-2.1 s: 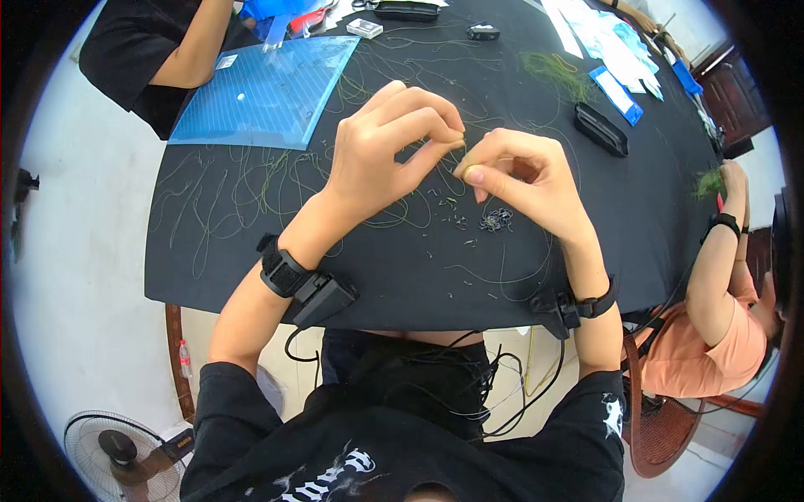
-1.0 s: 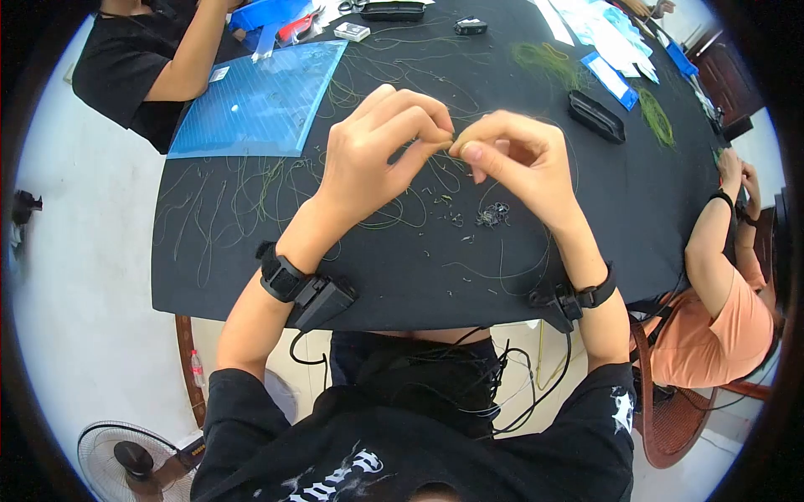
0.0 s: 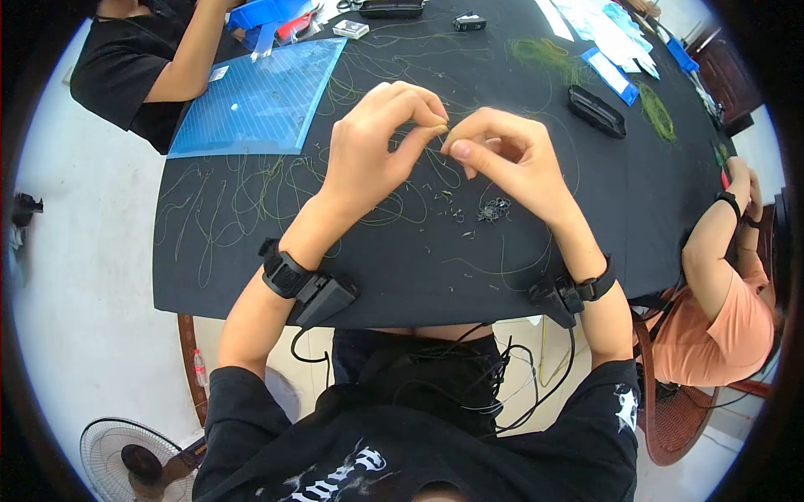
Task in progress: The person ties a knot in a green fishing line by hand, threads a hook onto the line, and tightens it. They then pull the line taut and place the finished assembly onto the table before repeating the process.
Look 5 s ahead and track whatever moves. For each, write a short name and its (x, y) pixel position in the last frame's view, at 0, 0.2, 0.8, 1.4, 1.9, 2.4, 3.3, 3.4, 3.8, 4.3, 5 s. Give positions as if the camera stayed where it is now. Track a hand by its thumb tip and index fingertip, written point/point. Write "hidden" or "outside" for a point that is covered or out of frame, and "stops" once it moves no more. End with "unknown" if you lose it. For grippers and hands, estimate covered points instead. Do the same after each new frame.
green fishing line: (443, 142) (462, 130) (440, 131) (442, 142) (469, 151) (435, 148) (468, 142) (467, 145) (442, 144) (402, 125) (465, 171)
small metal fishing hook: (447, 127) (460, 146) (442, 109) (449, 123) (473, 161) (440, 127) (469, 161) (468, 157) (447, 127) (372, 86) (463, 169)
left hand: (435, 126)/(429, 126) (447, 144)/(441, 141) (430, 112)/(425, 114) (432, 126)/(430, 123) (454, 155)/(445, 155) (426, 123)/(421, 126) (452, 158)/(442, 157) (447, 152)/(440, 152) (439, 124)/(435, 120) (353, 73)/(372, 72) (447, 164)/(447, 159)
right hand: (455, 149)/(450, 148) (471, 124)/(464, 128) (442, 150)/(444, 155) (451, 159)/(439, 160) (465, 127)/(460, 137) (438, 157)/(436, 174) (471, 125)/(467, 132) (463, 136)/(461, 143) (445, 159)/(447, 171) (442, 165)/(434, 175) (491, 101)/(487, 76)

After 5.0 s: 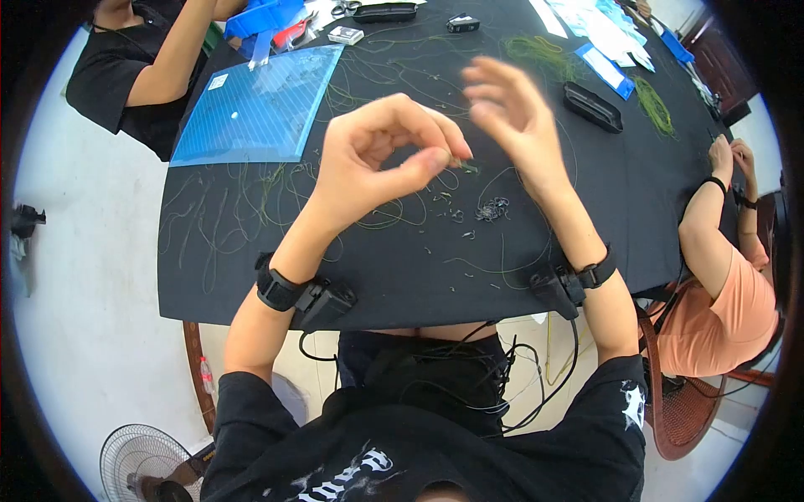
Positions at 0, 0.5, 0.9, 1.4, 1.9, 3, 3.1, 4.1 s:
green fishing line: (460, 166) (440, 132) (448, 133) (444, 81) (454, 63) (466, 197) (472, 201) (455, 141)
small metal fishing hook: (457, 163) (438, 127) (447, 131) (393, 86) (323, 70) (467, 170) (467, 173) (455, 138)
left hand: (442, 159)/(442, 154) (423, 127)/(427, 119) (430, 134)/(434, 127) (382, 89)/(381, 86) (311, 66)/(315, 67) (455, 158)/(464, 124) (455, 166)/(467, 121) (445, 141)/(440, 132)
right hand: (484, 98)/(479, 74) (448, 143)/(437, 127) (451, 139)/(446, 133) (508, 81)/(506, 78) (593, 65)/(593, 65) (479, 165)/(474, 154) (477, 167)/(472, 155) (461, 153)/(451, 130)

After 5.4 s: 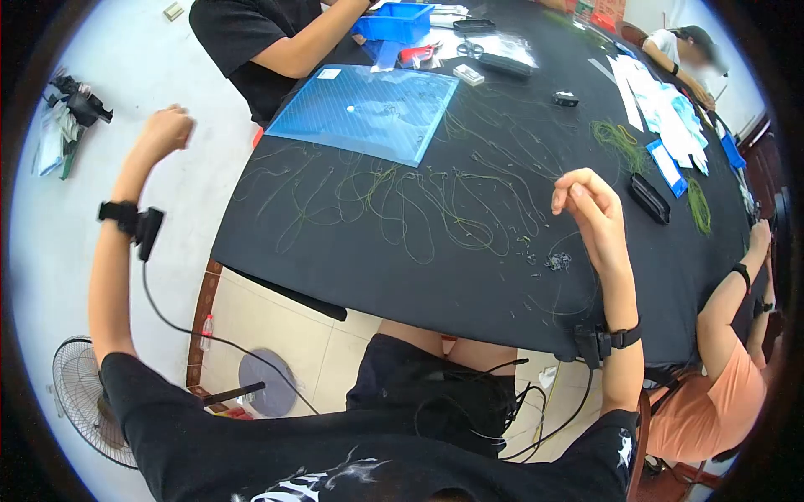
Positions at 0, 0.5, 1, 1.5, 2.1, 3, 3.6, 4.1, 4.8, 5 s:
green fishing line: (364, 147) (418, 106) (435, 111) hidden hidden hidden hidden hidden hidden hidden
green fishing line: (592, 289) (592, 289) (592, 289) (592, 289) (592, 289) (592, 289) (596, 272) (590, 274) (579, 233) (593, 270)
left hand: (178, 141)/(176, 139) (326, 96)/(327, 95) (344, 87)/(344, 86) (411, 96)/(439, 92) (546, 259)/(568, 254) (547, 248)/(552, 243) (560, 202)/(564, 214) (552, 201)/(552, 195) (565, 253)/(564, 251) (540, 303)/(545, 317)
right hand: (575, 185)/(558, 187) (566, 187)/(551, 191) (556, 190)/(543, 194) (595, 167)/(581, 162) (607, 168)/(594, 160) (598, 171)/(584, 163) (563, 218)/(560, 203) (572, 196)/(551, 214) (627, 165)/(624, 162) (665, 179)/(662, 176)

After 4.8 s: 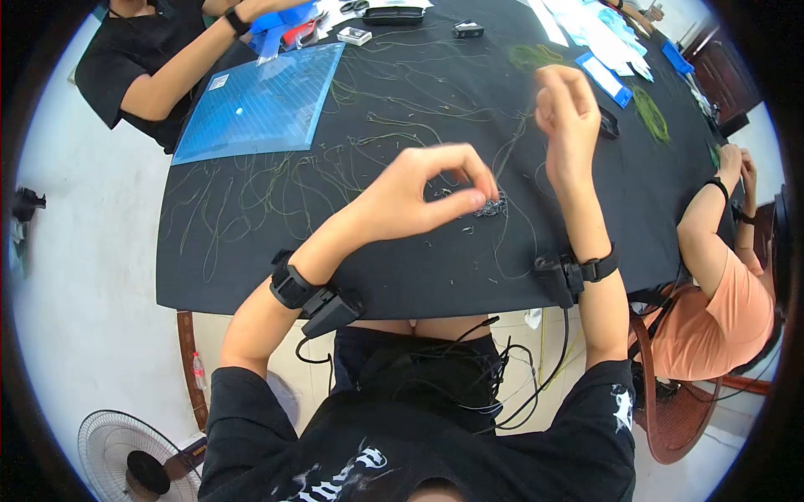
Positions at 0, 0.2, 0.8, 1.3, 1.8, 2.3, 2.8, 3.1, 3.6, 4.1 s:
green fishing line: (500, 169) (531, 209) (537, 198) (534, 204) (454, 200) (451, 207) (454, 192) stops
small metal fishing hook: hidden hidden hidden (467, 164) (465, 166) (467, 176) (471, 127) (456, 137) (458, 135) (455, 130)
left hand: (484, 199)/(483, 196) (468, 267)/(481, 280) (439, 234)/(463, 221) (460, 162)/(457, 153) (459, 171)/(456, 158) (461, 184)/(458, 167) (435, 113)/(459, 107) (435, 119)/(461, 131) (438, 126)/(455, 136) (444, 129)/(450, 132)
right hand: (545, 76)/(540, 74) (600, 83)/(596, 81) (597, 86)/(594, 84) (503, 106)/(499, 115) (468, 151)/(463, 151) (463, 165)/(462, 164) (478, 127)/(475, 121) (474, 135)/(470, 129) (468, 139)/(475, 131) (467, 138)/(473, 129)

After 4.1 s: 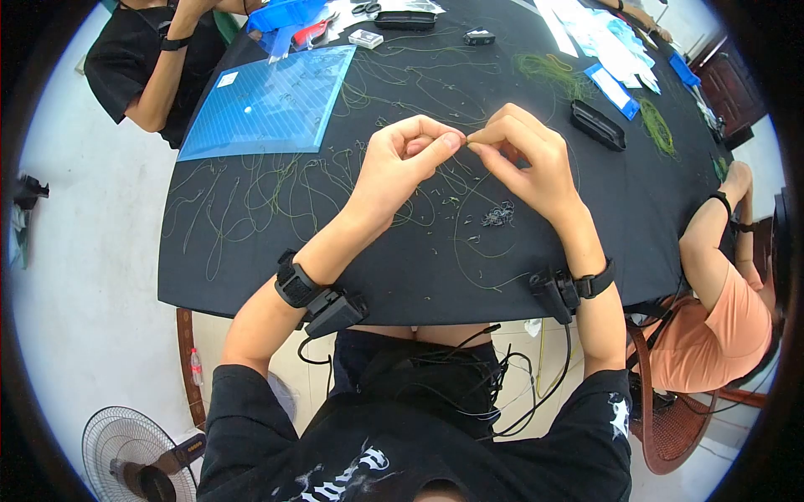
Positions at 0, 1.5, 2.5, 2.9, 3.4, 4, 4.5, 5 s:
green fishing line: (461, 203) (469, 137) (465, 187) (468, 189) (468, 187) (469, 188) (465, 200) (466, 201)
small metal fishing hook: (466, 141) (410, 95) (453, 140) (457, 148) (455, 147) (454, 147) (452, 142) (445, 132)
left hand: (456, 140)/(461, 142) (404, 99)/(411, 101) (438, 144)/(439, 137) (441, 152)/(442, 146) (440, 151)/(441, 147) (440, 152)/(442, 148) (437, 143)/(442, 137) (431, 135)/(432, 129)
right hand: (478, 149)/(484, 140) (573, 87)/(562, 74) (487, 141)/(479, 138) (486, 147)/(478, 144) (483, 147)/(478, 146) (483, 148)/(477, 147) (454, 160)/(457, 161) (451, 163)/(455, 164)

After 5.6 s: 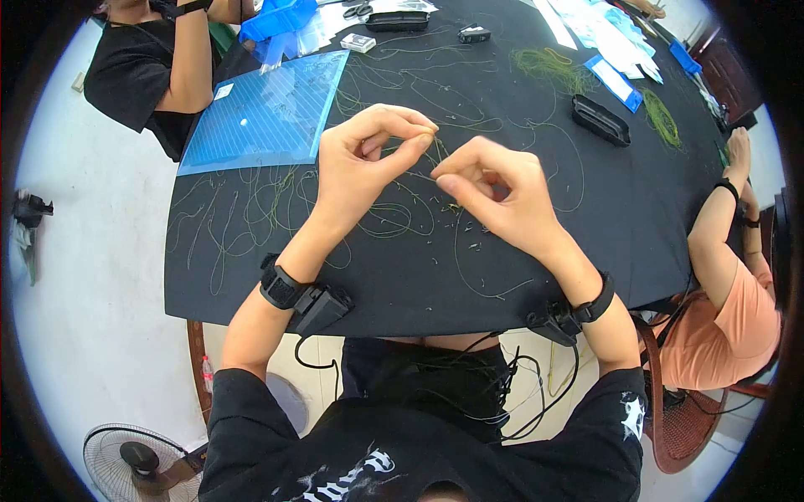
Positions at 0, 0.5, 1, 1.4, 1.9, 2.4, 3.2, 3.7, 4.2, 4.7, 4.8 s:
green fishing line: (457, 216) (460, 210) (465, 207) (454, 232) (459, 213) (456, 227) (456, 222) (447, 231) stops
small metal fishing hook: (435, 136) (444, 148) (457, 172) (440, 144) (468, 181) (451, 153) (474, 185) (440, 146) (458, 169) (447, 152) (456, 164)
left hand: (422, 141)/(423, 136) (423, 154)/(428, 144) (440, 171)/(442, 168) (427, 153)/(430, 145) (448, 184)/(452, 179) (433, 159)/(439, 150) (449, 185)/(454, 181) (428, 150)/(430, 146) (438, 170)/(437, 161) (434, 155)/(431, 153) (442, 164)/(438, 164)
right hand: (447, 182)/(448, 176) (460, 176)/(463, 168) (475, 138)/(473, 139) (427, 202)/(430, 210) (481, 148)/(475, 155) (432, 188)/(437, 196) (471, 135)/(467, 148) (440, 177)/(440, 195) (451, 159)/(446, 174) (443, 189)/(439, 196) (458, 173)/(451, 180)

